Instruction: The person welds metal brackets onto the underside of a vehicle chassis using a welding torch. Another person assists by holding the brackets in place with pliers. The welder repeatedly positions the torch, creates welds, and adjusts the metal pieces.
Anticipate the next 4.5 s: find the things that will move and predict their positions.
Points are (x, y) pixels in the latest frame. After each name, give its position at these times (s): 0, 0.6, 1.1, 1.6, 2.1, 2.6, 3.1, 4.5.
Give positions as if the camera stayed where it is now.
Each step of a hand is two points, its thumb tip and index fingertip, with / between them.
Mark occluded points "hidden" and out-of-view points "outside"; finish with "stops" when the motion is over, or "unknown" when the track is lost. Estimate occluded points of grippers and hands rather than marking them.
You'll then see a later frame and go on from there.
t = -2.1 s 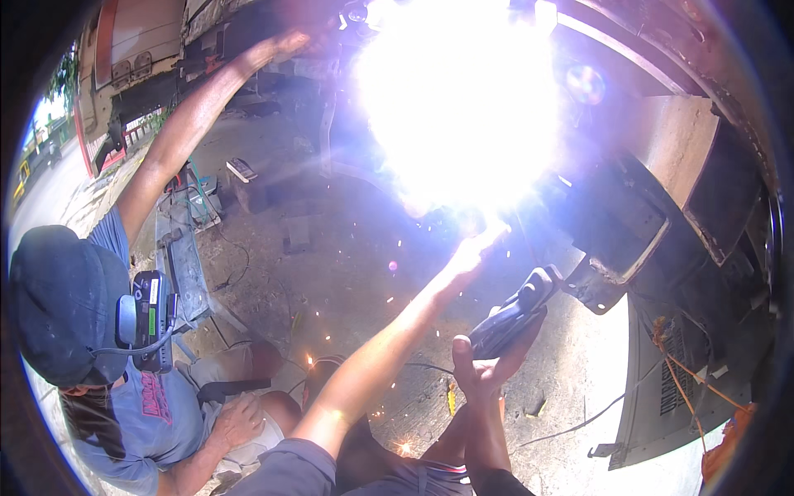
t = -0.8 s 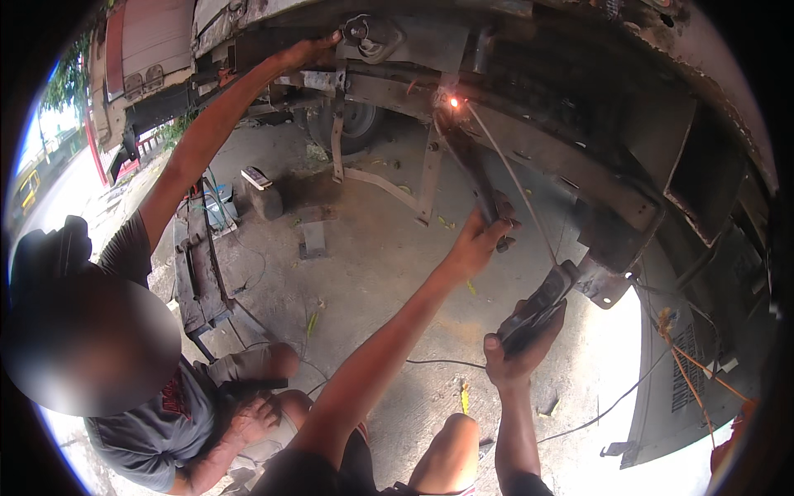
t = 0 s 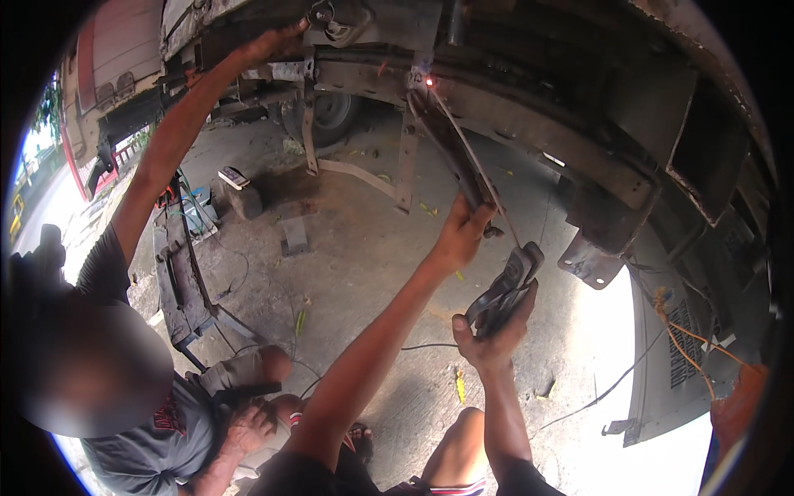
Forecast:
black welding electrode holder with rod: (505, 291) (502, 287) (501, 287) (498, 286) (499, 285) (499, 282) (523, 296) (520, 352)
large locking pliers: (455, 155) (460, 157) (473, 180) (467, 176) (460, 164) (461, 164) (460, 163) (454, 163)
right hand: (448, 320)/(532, 276) (447, 311)/(531, 271) (447, 314)/(528, 271) (444, 311)/(529, 270) (444, 311)/(527, 268) (446, 309)/(528, 269) (465, 320)/(544, 282) (449, 389)/(512, 330)

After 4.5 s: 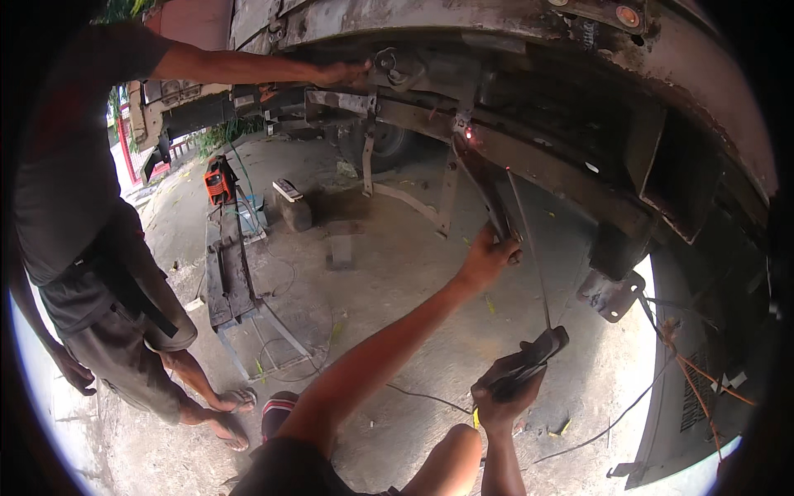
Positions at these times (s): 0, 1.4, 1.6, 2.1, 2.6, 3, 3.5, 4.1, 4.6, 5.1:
black welding electrode holder with rod: (528, 362) (373, 246) (371, 238) (370, 237) (374, 238) stops
left hand: (519, 234)/(517, 225) (274, 285)/(273, 277) (274, 292)/(273, 284) stops
right hand: (461, 385)/(525, 344) (382, 280)/(412, 259) (389, 281)/(409, 246) (387, 279)/(406, 246) (387, 280)/(412, 248) stops

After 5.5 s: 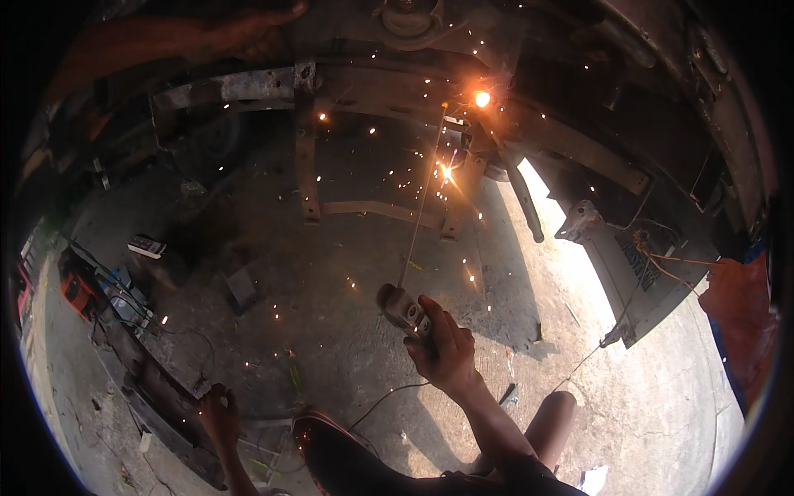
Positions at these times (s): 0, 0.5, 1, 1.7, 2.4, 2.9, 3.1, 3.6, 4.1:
black welding electrode holder with rod: (408, 317) (415, 401) (437, 398) (432, 416) (471, 412) (471, 412) (471, 412) (471, 412) hidden
large locking pliers: (519, 184) (519, 184) (519, 184) (523, 181) (529, 182) (508, 174) (503, 175) (482, 212) (311, 322)
left hand: (228, 393)/(224, 391) (227, 394)/(224, 392) (226, 393)/(222, 391) (516, 216)/(510, 209) (522, 202)/(517, 209) (513, 196)/(497, 212) (512, 195)/(499, 211) (500, 258)/(489, 258) (332, 345)/(319, 321)
right hand: (404, 339)/(425, 294) (412, 418)/(423, 389) (437, 395)/(429, 399) (427, 404)/(422, 411) (515, 272)/(509, 257) (511, 213)/(497, 206) (511, 207)/(499, 197) (511, 215)/(505, 206) (352, 337)/(352, 317)

